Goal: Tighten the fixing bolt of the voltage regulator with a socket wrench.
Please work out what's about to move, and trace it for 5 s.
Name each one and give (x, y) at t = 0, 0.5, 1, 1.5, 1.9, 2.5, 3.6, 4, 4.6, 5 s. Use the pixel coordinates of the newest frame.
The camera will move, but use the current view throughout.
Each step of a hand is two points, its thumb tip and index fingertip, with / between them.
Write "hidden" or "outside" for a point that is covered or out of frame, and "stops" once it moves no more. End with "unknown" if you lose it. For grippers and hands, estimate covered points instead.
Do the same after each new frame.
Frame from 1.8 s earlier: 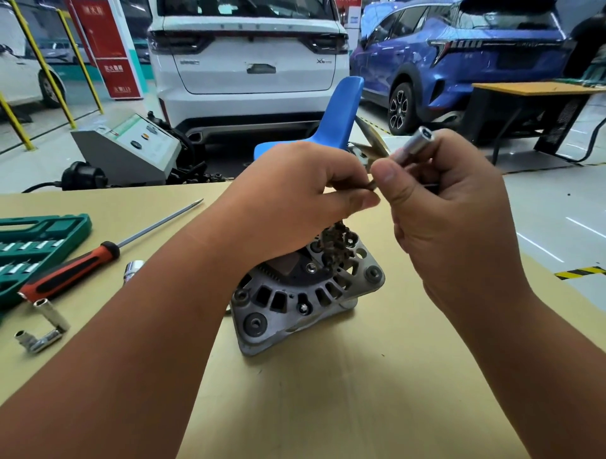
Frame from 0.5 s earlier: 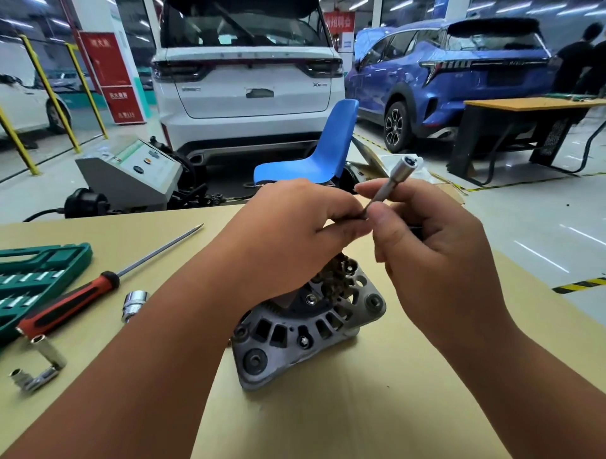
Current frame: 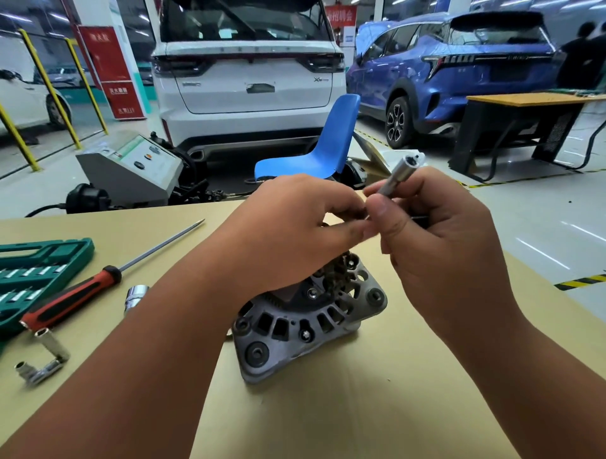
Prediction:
silver socket extension bar with bit: (383, 192) (382, 194) (380, 188) (382, 190) (392, 197) (371, 184) (299, 148) (307, 153) stops
left hand: (376, 218)/(371, 222) (374, 217)/(363, 218) (370, 216)/(366, 222) (377, 220)/(366, 219) (376, 215)/(373, 218) (366, 208)/(360, 218) (314, 163)/(325, 179) (321, 169)/(333, 184) stops
right hand: (372, 199)/(368, 201) (374, 198)/(378, 200) (378, 196)/(367, 191) (376, 195)/(381, 201) (374, 193)/(390, 210) (391, 206)/(388, 187) (361, 217)/(362, 206) (355, 225)/(351, 208) (358, 222)/(366, 204) (365, 215)/(377, 212)

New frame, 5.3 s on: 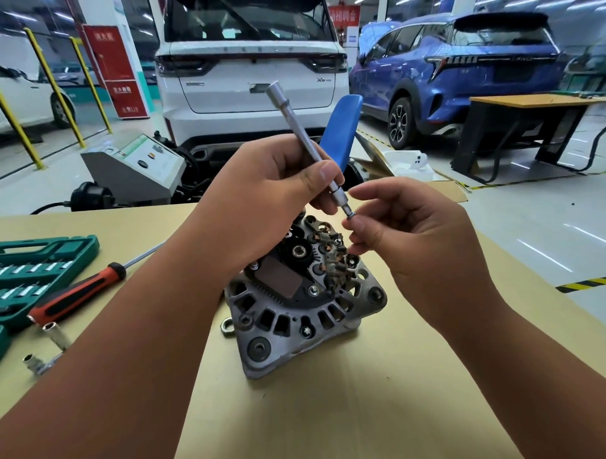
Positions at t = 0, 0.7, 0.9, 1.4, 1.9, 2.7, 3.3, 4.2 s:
silver socket extension bar with bit: (309, 146) (326, 155) (319, 153) (290, 122) (252, 99) (240, 91) (241, 95) (249, 98)
small fixing bolt: (351, 216) (317, 227) (317, 222) (309, 224) (299, 215) (268, 233) hidden hidden
left hand: (331, 166)/(337, 183) (333, 177)/(317, 197) (328, 175)/(316, 194) (310, 143)/(310, 156) (274, 113)/(280, 130) (261, 109)/(269, 126) (258, 115)/(267, 133) (265, 117)/(273, 134)
right hand: (351, 221)/(354, 194) (321, 212)/(316, 212) (320, 212)/(315, 209) (309, 230)/(311, 228) (299, 223)/(305, 214) (282, 236)/(271, 231) (274, 231)/(272, 235) (268, 227)/(284, 238)

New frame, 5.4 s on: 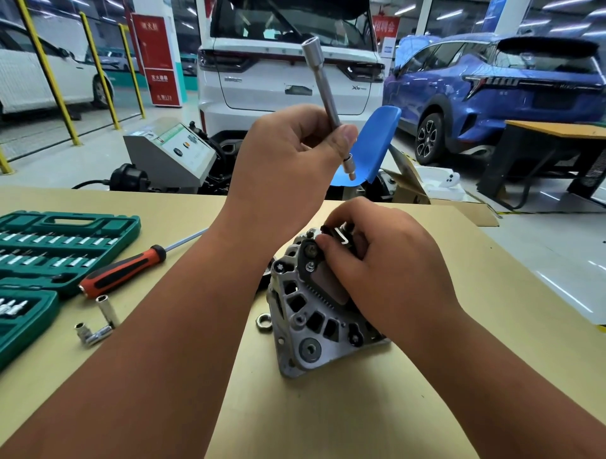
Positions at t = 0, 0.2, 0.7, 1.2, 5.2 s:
silver socket extension bar with bit: (330, 108) (330, 108) (264, 186) (288, 202) (354, 198)
small fixing bolt: (317, 235) (321, 236) (331, 239) hidden hidden
left hand: (343, 127)/(347, 142) (346, 126)/(351, 142) (285, 199)/(301, 208) (305, 209)/(322, 212) (345, 238)/(350, 226)
right hand: (321, 235)/(331, 231) (329, 236)/(335, 239) (366, 212)/(368, 202) (367, 212)/(370, 197) (333, 150)/(360, 157)

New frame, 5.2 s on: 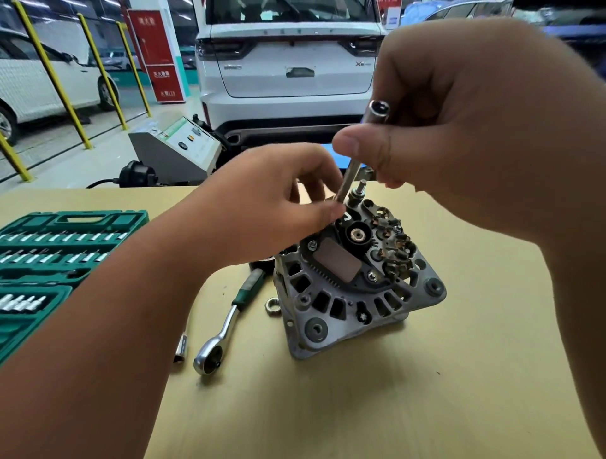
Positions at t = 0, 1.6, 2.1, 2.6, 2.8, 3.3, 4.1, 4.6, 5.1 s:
silver socket extension bar with bit: (353, 167) (365, 169) (362, 172) (362, 171) (364, 171) (359, 170) (360, 166) (363, 160) (351, 162)
left hand: (347, 212)/(352, 199) (358, 189)/(361, 196) (364, 193)/(357, 179) (363, 188)/(362, 196) (361, 185)/(360, 200) (375, 180)/(358, 191) (370, 173)/(362, 183) (361, 168)/(364, 172) (360, 171)/(343, 174)
right hand: (325, 115)/(355, 121) (332, 122)/(319, 84) unknown

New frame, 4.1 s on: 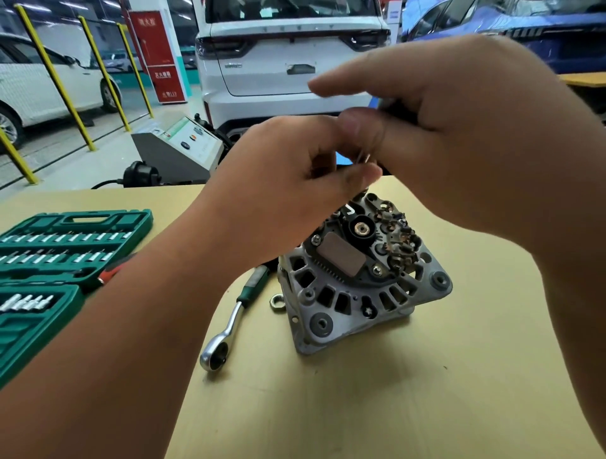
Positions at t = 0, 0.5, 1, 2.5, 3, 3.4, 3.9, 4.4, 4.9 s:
silver socket extension bar with bit: (365, 158) (367, 152) (356, 155) (357, 149) (357, 148) (355, 152) (356, 159) (356, 160) (354, 149)
left hand: (375, 165)/(367, 176) (366, 161)/(369, 165) (364, 164)/(347, 168) (356, 157)/(376, 168) (356, 161)/(360, 169) (357, 163)/(359, 165) (372, 170)/(376, 172) (366, 171)/(360, 171) (353, 164)/(366, 168)
right hand: (342, 109)/(301, 79) (336, 112)/(302, 77) (325, 129)/(374, 126) (351, 87)/(345, 99) (351, 105)/(347, 120) unknown

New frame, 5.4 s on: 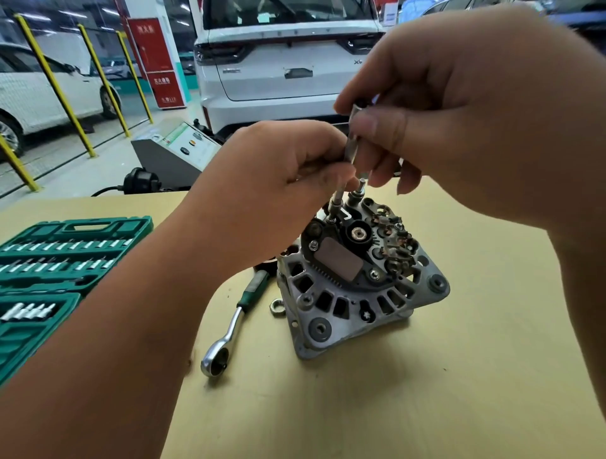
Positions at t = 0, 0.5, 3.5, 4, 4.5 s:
silver socket extension bar with bit: (348, 156) (350, 159) hidden (325, 193) (324, 194)
left hand: (344, 167)/(350, 171) (358, 170)/(364, 172) unknown
right hand: (352, 112)/(342, 115) (327, 120)/(347, 126) unknown

